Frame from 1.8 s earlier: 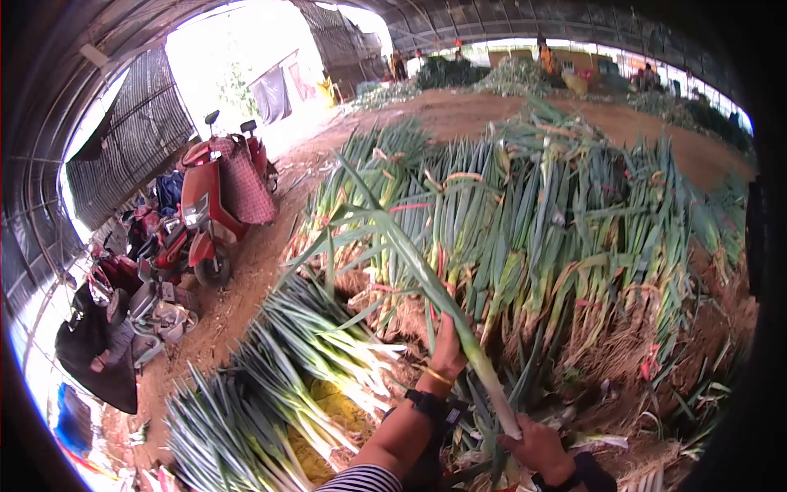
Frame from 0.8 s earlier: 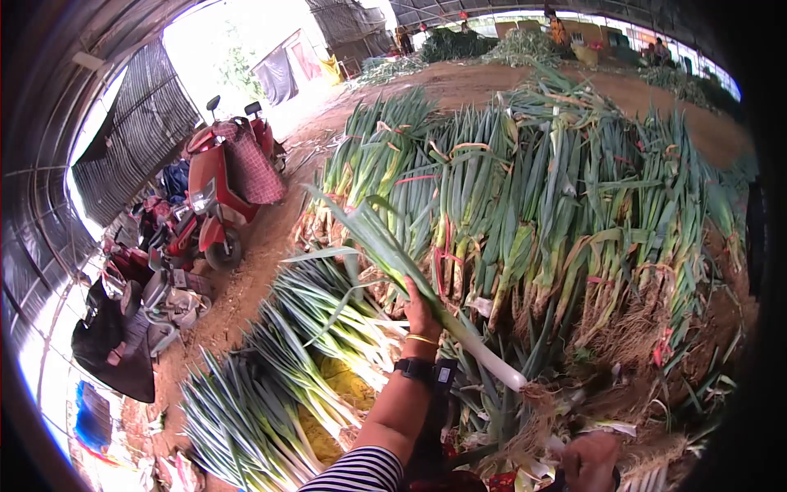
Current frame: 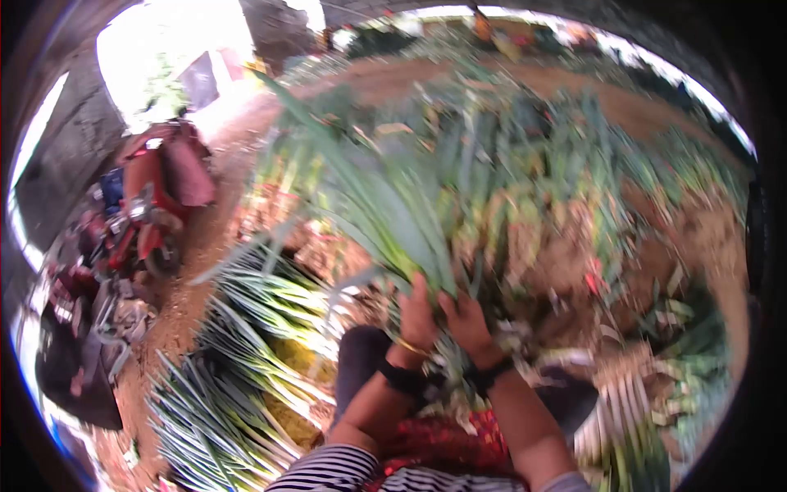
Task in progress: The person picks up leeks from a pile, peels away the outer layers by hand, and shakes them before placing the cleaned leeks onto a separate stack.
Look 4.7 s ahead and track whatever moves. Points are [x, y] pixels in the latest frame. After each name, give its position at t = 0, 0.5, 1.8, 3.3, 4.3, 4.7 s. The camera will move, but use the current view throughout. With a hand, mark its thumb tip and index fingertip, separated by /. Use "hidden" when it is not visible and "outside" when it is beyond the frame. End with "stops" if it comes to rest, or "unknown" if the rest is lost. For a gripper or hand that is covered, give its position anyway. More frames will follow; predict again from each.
leek with drooping green leaves: [424, 280] [382, 280] [371, 271] [360, 244] [378, 284] [395, 285]
left hand: [426, 287]/[427, 277] [336, 257]/[369, 259] [334, 244]/[352, 242] [296, 218]/[330, 210] [345, 262]/[361, 257] [357, 258]/[382, 265]
right hand: [441, 295]/[439, 286] [519, 279]/[508, 296] [439, 372]/[452, 365] [462, 322]/[470, 303] [471, 330]/[474, 307] [477, 341]/[483, 341]

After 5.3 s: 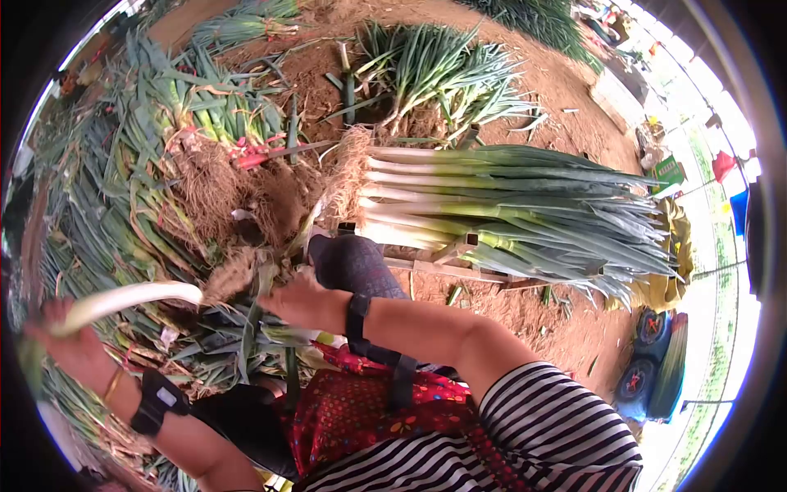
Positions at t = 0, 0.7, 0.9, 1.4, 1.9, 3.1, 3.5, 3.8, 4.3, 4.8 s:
leek with drooping green leaves: [68, 320] [464, 121] [489, 134] [538, 141] [473, 163] [456, 162] [443, 158] hidden hidden hidden
left hand: [32, 319]/[43, 308] [487, 139]/[487, 113] [501, 151]/[505, 129] [472, 181]/[463, 162] [455, 190]/[452, 173] [406, 188]/[397, 174] [214, 229]/[220, 223] [192, 298]/[199, 296] [151, 309]/[159, 300] [138, 311]/[144, 302]
right hand: [282, 303]/[281, 298] [512, 161]/[498, 118] [563, 161]/[545, 126] [600, 160]/[582, 140] [519, 169]/[502, 157] [501, 167]/[483, 160] [461, 167]/[448, 153] [347, 190]/[333, 182] [187, 227]/[185, 222] [179, 260]/[182, 253]

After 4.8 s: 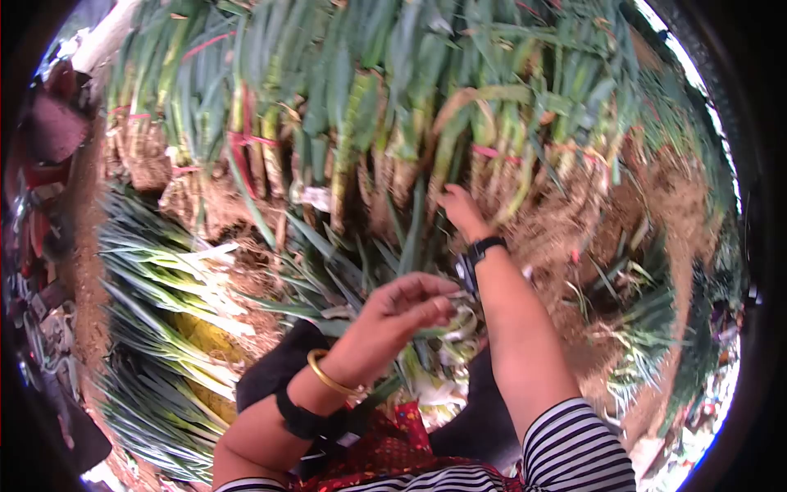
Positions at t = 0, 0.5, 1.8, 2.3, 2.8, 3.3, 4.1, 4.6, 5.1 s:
thick leek with straight leaves: [448, 141] [441, 151] [457, 377] [323, 332] [335, 324] [250, 307] [231, 307] [299, 314] [293, 296]
long green leek leaf: hidden hidden hidden hidden [312, 159] [565, 336] hidden hidden hidden
left hand: [445, 301]/[454, 289] [450, 293]/[458, 280] [372, 396]/[446, 312] [248, 362]/[319, 284] [327, 356]/[342, 284] [129, 305]/[185, 263] [126, 316]/[189, 267] [212, 323]/[279, 273] [213, 278]/[247, 257]
right hand: [439, 195]/[444, 188] [425, 195]/[439, 192] [443, 481]/[480, 446] [410, 434]/[462, 385] [394, 379]/[399, 349] [510, 411]/[486, 420] [438, 424]/[460, 375] [342, 421]/[350, 414] [342, 473]/[340, 478]

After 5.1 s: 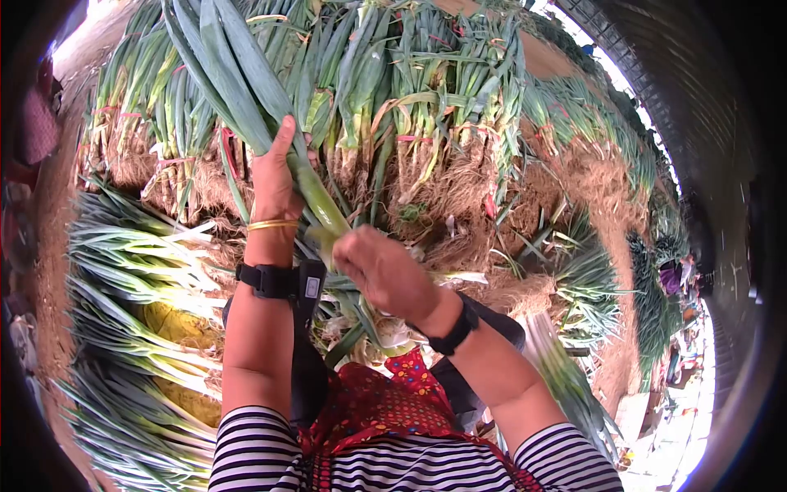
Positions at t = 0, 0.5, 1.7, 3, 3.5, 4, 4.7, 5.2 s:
thick leek with straight leaves: [301, 172] [268, 174] [245, 175] [281, 159] [273, 155] [309, 169] [351, 181] [369, 197]
white strip of leek skin: hidden [400, 319] [398, 259] hidden hidden hidden hidden hidden
left hand: [289, 118]/[294, 127] [244, 124]/[256, 133] [202, 137]/[216, 144] [210, 126]/[261, 106] [225, 130]/[271, 116] [272, 139]/[312, 109] [358, 163]/[356, 144] [395, 181]/[386, 161]
right hand: [341, 268]/[342, 259] [390, 384]/[396, 373] [402, 289]/[417, 285] [390, 272]/[401, 229] [397, 261]/[408, 231] [364, 243]/[385, 217] [384, 246]/[397, 222] [379, 209]/[381, 215]

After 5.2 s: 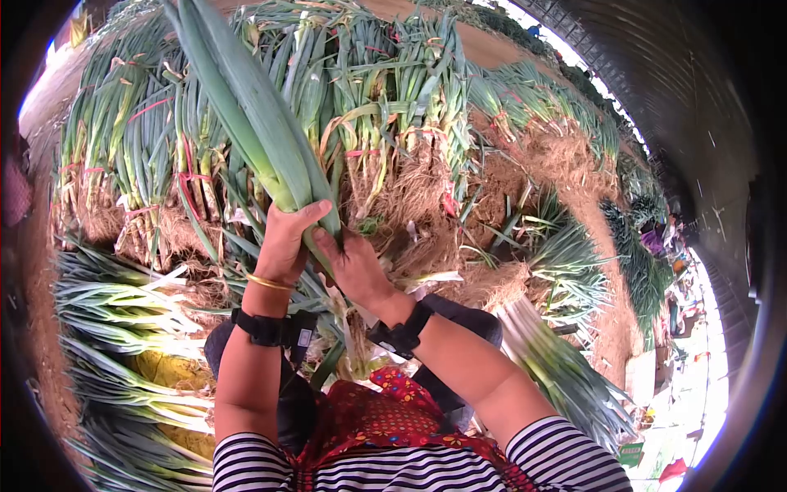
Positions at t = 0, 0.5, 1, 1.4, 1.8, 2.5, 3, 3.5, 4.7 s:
thick leek with straight leaves: [307, 221] [295, 223] [290, 240] [272, 217] [194, 218] [245, 204] [245, 207] [232, 206] [185, 222]
long green leek leaf: hidden [321, 162] [333, 179] [414, 163] [471, 177] hidden hidden hidden hidden
left hand: [326, 203]/[318, 184] [320, 211]/[310, 183] [300, 223]/[299, 165] [266, 175]/[269, 166] [175, 173]/[180, 171] [193, 175]/[235, 139] [218, 183]/[245, 168] [218, 168]/[228, 161] [132, 207]/[170, 163]
right hand: [318, 231]/[325, 236] [320, 231]/[317, 246] [330, 230]/[325, 240] [406, 196]/[383, 201] [446, 236]/[443, 238] [280, 258]/[279, 235] [300, 254]/[304, 242] [343, 269]/[339, 269] [321, 315]/[315, 304]

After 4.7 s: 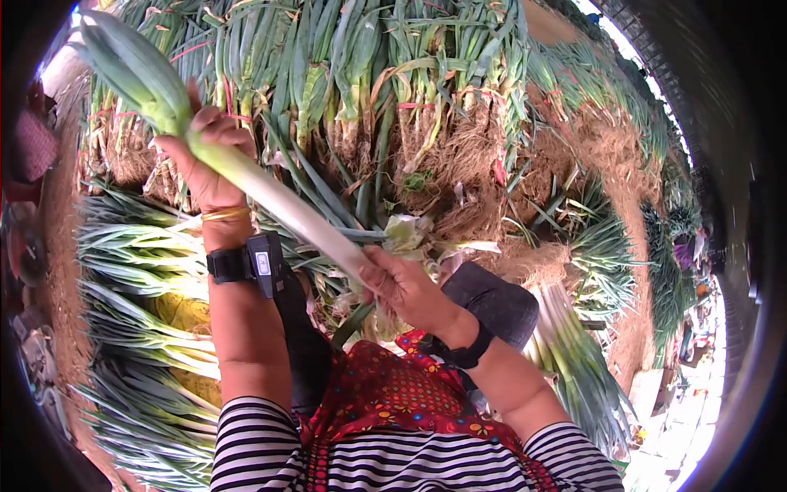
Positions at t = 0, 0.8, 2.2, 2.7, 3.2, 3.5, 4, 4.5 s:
thick leek with straight leaves: [219, 154] [243, 160] [159, 364] [154, 366] [159, 401] [160, 425] [191, 470] [197, 463]
left hand: [158, 137]/[207, 91] [205, 123]/[219, 118] [183, 359]/[187, 359] [177, 364]/[180, 365] [185, 401]/[189, 404] [185, 425]/[186, 428] [209, 466]/[207, 470] [214, 407]/[209, 408]
right hand: [364, 271]/[357, 258] [410, 240]/[404, 245] [348, 283]/[353, 285] [359, 283]/[362, 284] [356, 276]/[361, 278] [354, 276]/[358, 278] [349, 274]/[353, 275] [364, 271]/[372, 275]

